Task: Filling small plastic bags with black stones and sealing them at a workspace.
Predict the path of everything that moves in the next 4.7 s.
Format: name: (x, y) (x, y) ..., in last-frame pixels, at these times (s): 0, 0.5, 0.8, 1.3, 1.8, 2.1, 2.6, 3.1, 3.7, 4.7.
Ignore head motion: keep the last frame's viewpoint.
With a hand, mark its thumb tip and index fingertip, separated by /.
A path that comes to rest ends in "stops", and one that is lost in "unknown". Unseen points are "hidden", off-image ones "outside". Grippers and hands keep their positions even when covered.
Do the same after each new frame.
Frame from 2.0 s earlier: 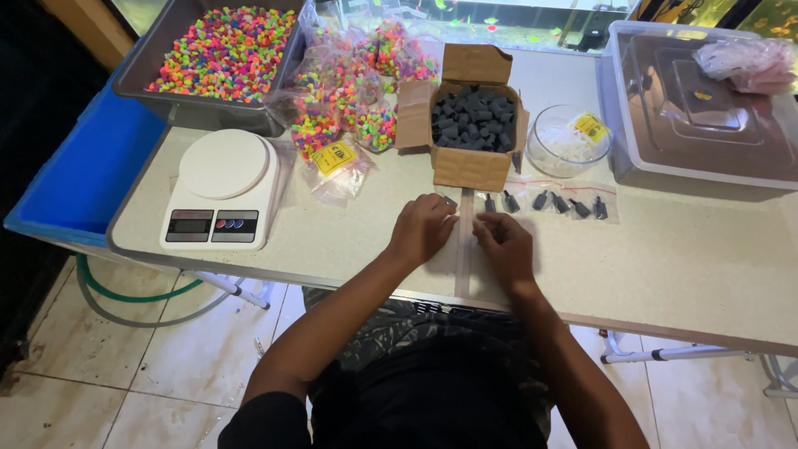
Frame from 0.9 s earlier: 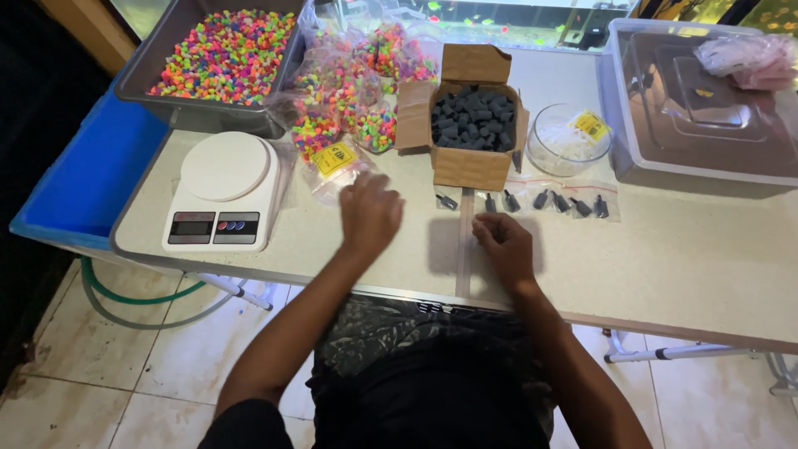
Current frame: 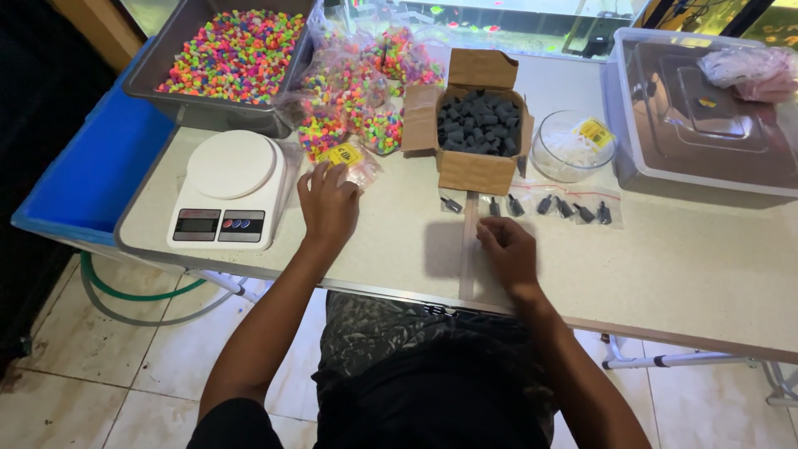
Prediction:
small clear zip bag: hidden (392, 199) (444, 221) (447, 217) (470, 236) (464, 240) (460, 239) (457, 244) (459, 237) (457, 245)
left hand: (358, 190)/(354, 189) (385, 195)/(386, 193) (430, 217)/(437, 216) (462, 221)/(453, 192) (474, 235)/(464, 237) (477, 242)/(462, 235) (463, 236)/(454, 236) (469, 243)/(464, 235) (476, 248)/(473, 217) (474, 249)/(473, 225)
right hand: (481, 227)/(483, 221) (481, 228)/(482, 220) (466, 241)/(468, 223) (474, 232)/(474, 231) (473, 233)/(477, 235) (467, 241)/(476, 240) (466, 237)/(470, 235) (477, 234)/(478, 235) (471, 236)/(472, 237) (478, 237)/(460, 233)

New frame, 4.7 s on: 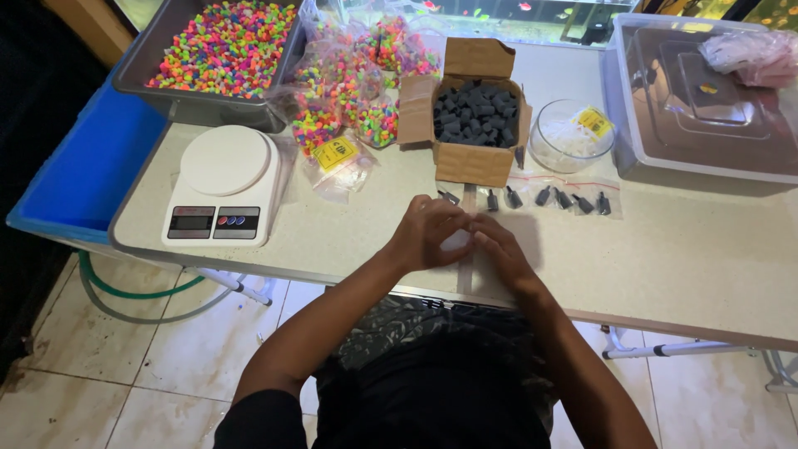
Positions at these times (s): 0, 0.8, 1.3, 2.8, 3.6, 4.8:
small clear zip bag: (456, 239) (463, 242) (466, 234) (450, 222) stops
left hand: (474, 244)/(472, 219) (476, 245)/(477, 228) (473, 242)/(470, 221) (466, 231)/(458, 206) stops
right hand: (477, 231)/(459, 227) (471, 253)/(462, 249) (470, 248)/(458, 247) (471, 224)/(476, 217) (504, 151)/(507, 142) (493, 201)/(497, 195)

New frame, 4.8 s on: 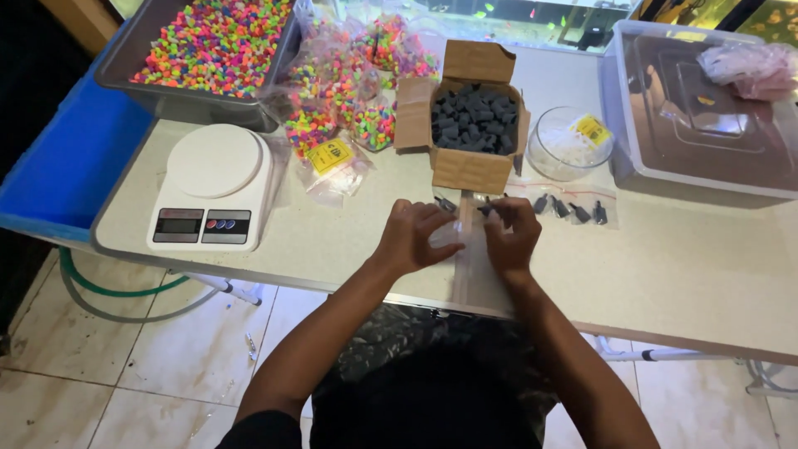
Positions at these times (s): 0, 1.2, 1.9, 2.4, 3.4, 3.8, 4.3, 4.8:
black air stone: (486, 208) (462, 222) (444, 231) (432, 236) (440, 245) stops
left hand: (461, 246)/(454, 218) (461, 238)/(452, 213) (459, 239)/(450, 215) (459, 237)/(452, 214) (451, 226)/(450, 219) (449, 221)/(449, 224) stops
right hand: (492, 209)/(495, 204) (470, 221)/(470, 212) (459, 226)/(462, 221) (450, 235)/(453, 229) (454, 235)/(459, 215) (454, 230)/(454, 229) (450, 237)/(452, 228) (447, 239)/(448, 231)

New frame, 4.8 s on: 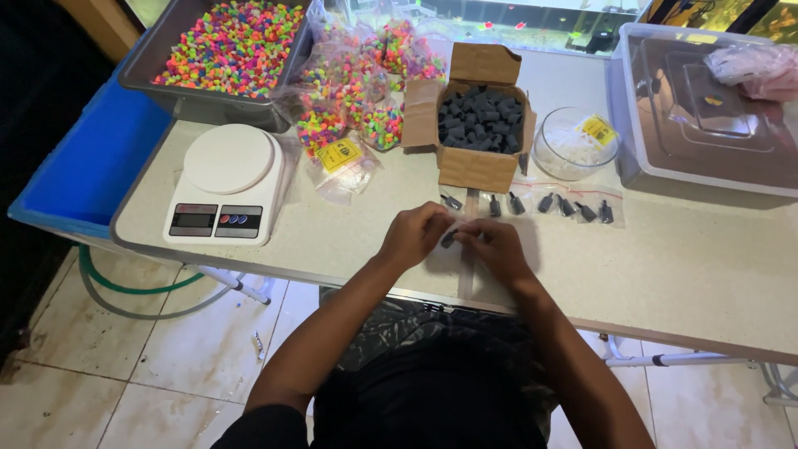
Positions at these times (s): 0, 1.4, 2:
left hand: (451, 218)/(449, 216) (463, 237)/(459, 222) (454, 223)/(449, 235)
right hand: (453, 237)/(454, 229) (460, 224)/(464, 224) (471, 219)/(464, 227)

